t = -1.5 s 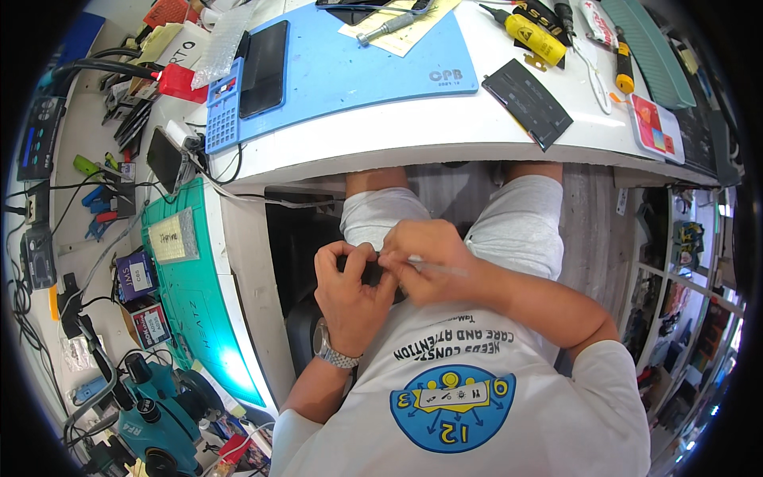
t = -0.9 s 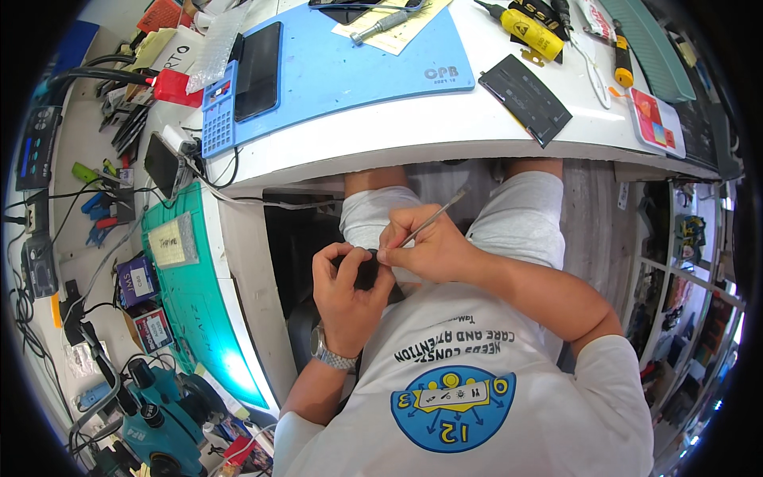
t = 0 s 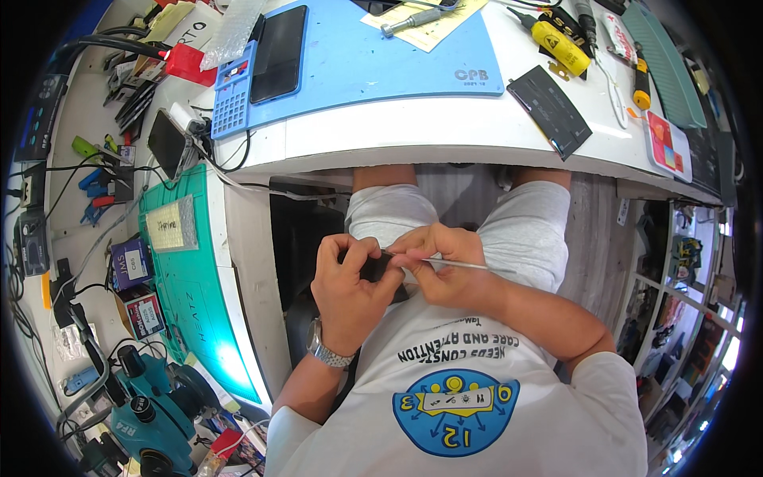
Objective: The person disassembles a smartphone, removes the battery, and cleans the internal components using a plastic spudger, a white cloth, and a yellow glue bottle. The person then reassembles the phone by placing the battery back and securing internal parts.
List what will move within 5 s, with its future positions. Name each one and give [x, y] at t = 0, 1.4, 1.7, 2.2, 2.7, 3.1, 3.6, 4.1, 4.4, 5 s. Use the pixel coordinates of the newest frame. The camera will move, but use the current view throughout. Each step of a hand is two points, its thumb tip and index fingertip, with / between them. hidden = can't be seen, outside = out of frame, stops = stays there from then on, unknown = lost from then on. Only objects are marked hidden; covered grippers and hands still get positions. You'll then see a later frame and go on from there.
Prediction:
black phone battery with flex connector: [373, 267] [370, 273] [370, 278] [366, 279] [369, 279] [374, 277] [369, 281] stops
thin metal pry tool: [441, 261] [448, 242] [439, 245] [425, 219] [422, 38] stops
black card with yellow lettering: [561, 24] [561, 24] [561, 24] [561, 24] [561, 24] [557, 30] [561, 94] [417, 230] [404, 272] [407, 280]
left hand: [394, 264]/[376, 251] [391, 270]/[379, 257] [389, 272]/[375, 262] [385, 271]/[369, 266] [381, 273]/[364, 259] [387, 275]/[368, 258] [386, 275]/[367, 259] [386, 279]/[367, 263] stops
right hand: [398, 262]/[413, 258] [392, 257]/[409, 256] [389, 260]/[403, 261] [376, 245]/[388, 234] [471, 23]/[487, 12] [550, 34]/[560, 16] [553, 84]/[562, 78] [401, 250]/[403, 239] [390, 270]/[395, 261] [395, 277]/[393, 267]

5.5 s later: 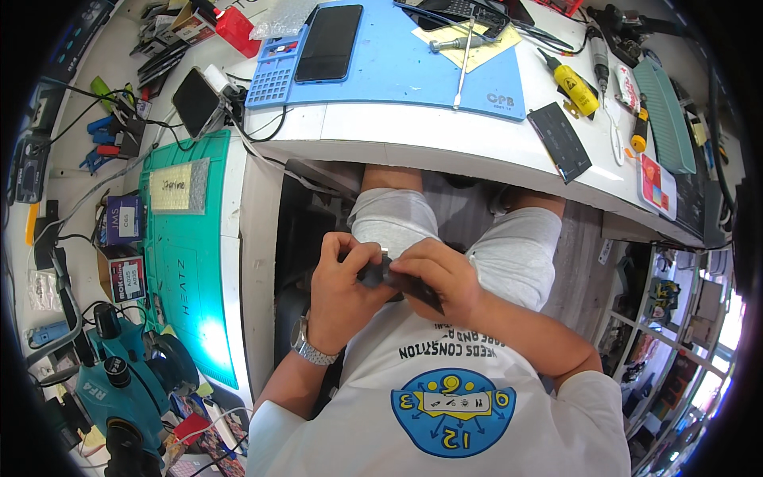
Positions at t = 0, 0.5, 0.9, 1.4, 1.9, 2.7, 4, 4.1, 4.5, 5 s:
black phone battery with flex connector: [373, 274] [376, 279] [374, 282] [370, 277] [367, 275] [378, 269] [365, 278] [364, 278] [368, 265] [350, 264]
black card with yellow lettering: [414, 287] [409, 304] [407, 309] [399, 299] [392, 291] [407, 274] [375, 274] [376, 273] [391, 272] [364, 266]
left hand: [385, 281]/[378, 255] [371, 284]/[380, 260] [368, 288]/[378, 262] [385, 282]/[377, 262] [383, 283]/[377, 262] [394, 274]/[379, 252] [375, 279]/[370, 255] [377, 281]/[369, 256] [382, 272]/[371, 245] [372, 274]/[359, 242]
right hand: [403, 287]/[396, 263] [413, 303]/[398, 277] [411, 304]/[398, 278] [399, 296]/[388, 272] [393, 293]/[389, 269] [398, 279]/[409, 271] [389, 291]/[390, 274] [390, 292]/[391, 276] [397, 281]/[397, 262] [382, 279]/[379, 261]

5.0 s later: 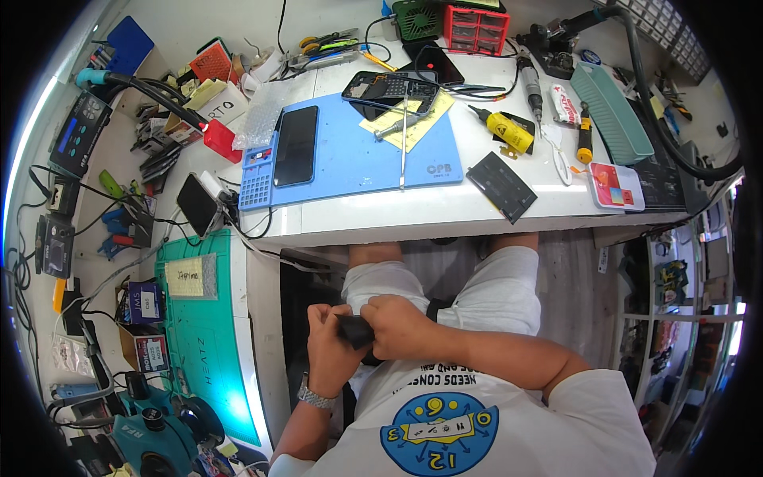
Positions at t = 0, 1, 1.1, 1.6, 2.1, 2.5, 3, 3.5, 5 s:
black phone battery with flex connector: [346, 330] [348, 336] [348, 337] [348, 346] [351, 348] stops
black card with yellow lettering: [356, 330] [368, 345] [370, 346] [364, 348] [364, 351] [378, 309] [481, 131] [478, 120] [374, 337]
left hand: [366, 336]/[349, 311] [340, 342]/[347, 321] [341, 343]/[348, 323] [347, 332]/[333, 330] [344, 330]/[336, 326] [339, 337]/[335, 330] [333, 345]/[332, 327] [354, 337]/[333, 331] [358, 346]/[347, 328]
right hand: [375, 339]/[370, 324] [386, 353]/[381, 341] [391, 358]/[385, 345] [384, 361]/[377, 348] [379, 361]/[373, 348] [386, 314]/[387, 295] [417, 218]/[431, 187] [479, 150]/[485, 120] [371, 345]/[373, 336]

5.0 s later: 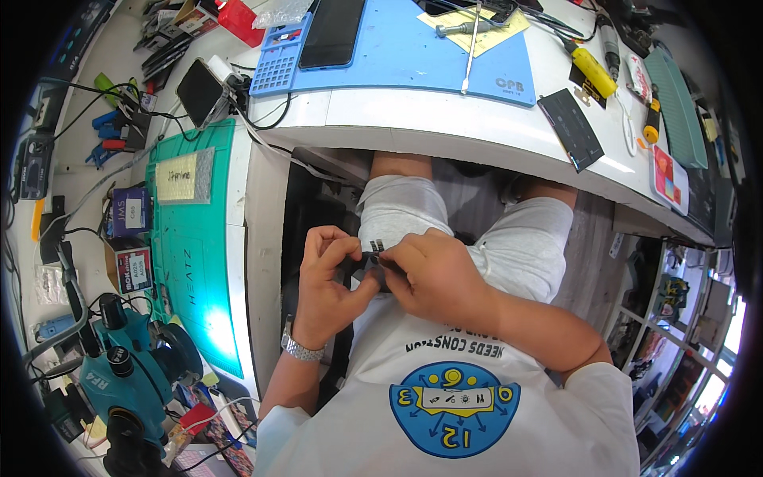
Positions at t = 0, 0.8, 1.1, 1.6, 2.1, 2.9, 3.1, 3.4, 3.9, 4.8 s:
black card with yellow lettering: [393, 267] [404, 251] [406, 246] [393, 262] [412, 266] [402, 275] [400, 275] [392, 275] [388, 270] [378, 280]
left hand: [370, 273]/[361, 250] [377, 275]/[368, 247] [383, 276]/[377, 249] [364, 265]/[372, 244] [384, 272]/[374, 249] [383, 273]/[372, 250] [383, 273]/[373, 250] [382, 275]/[377, 250] [375, 263]/[376, 240] [333, 235]/[324, 241]
right hand: [388, 276]/[394, 266] [390, 258]/[399, 247] [394, 255]/[399, 246] [393, 273]/[396, 262] [399, 268]/[400, 258] [391, 283]/[396, 268] [389, 283]/[395, 268] [394, 284]/[395, 270] [401, 279]/[407, 271] [409, 289]/[402, 282]

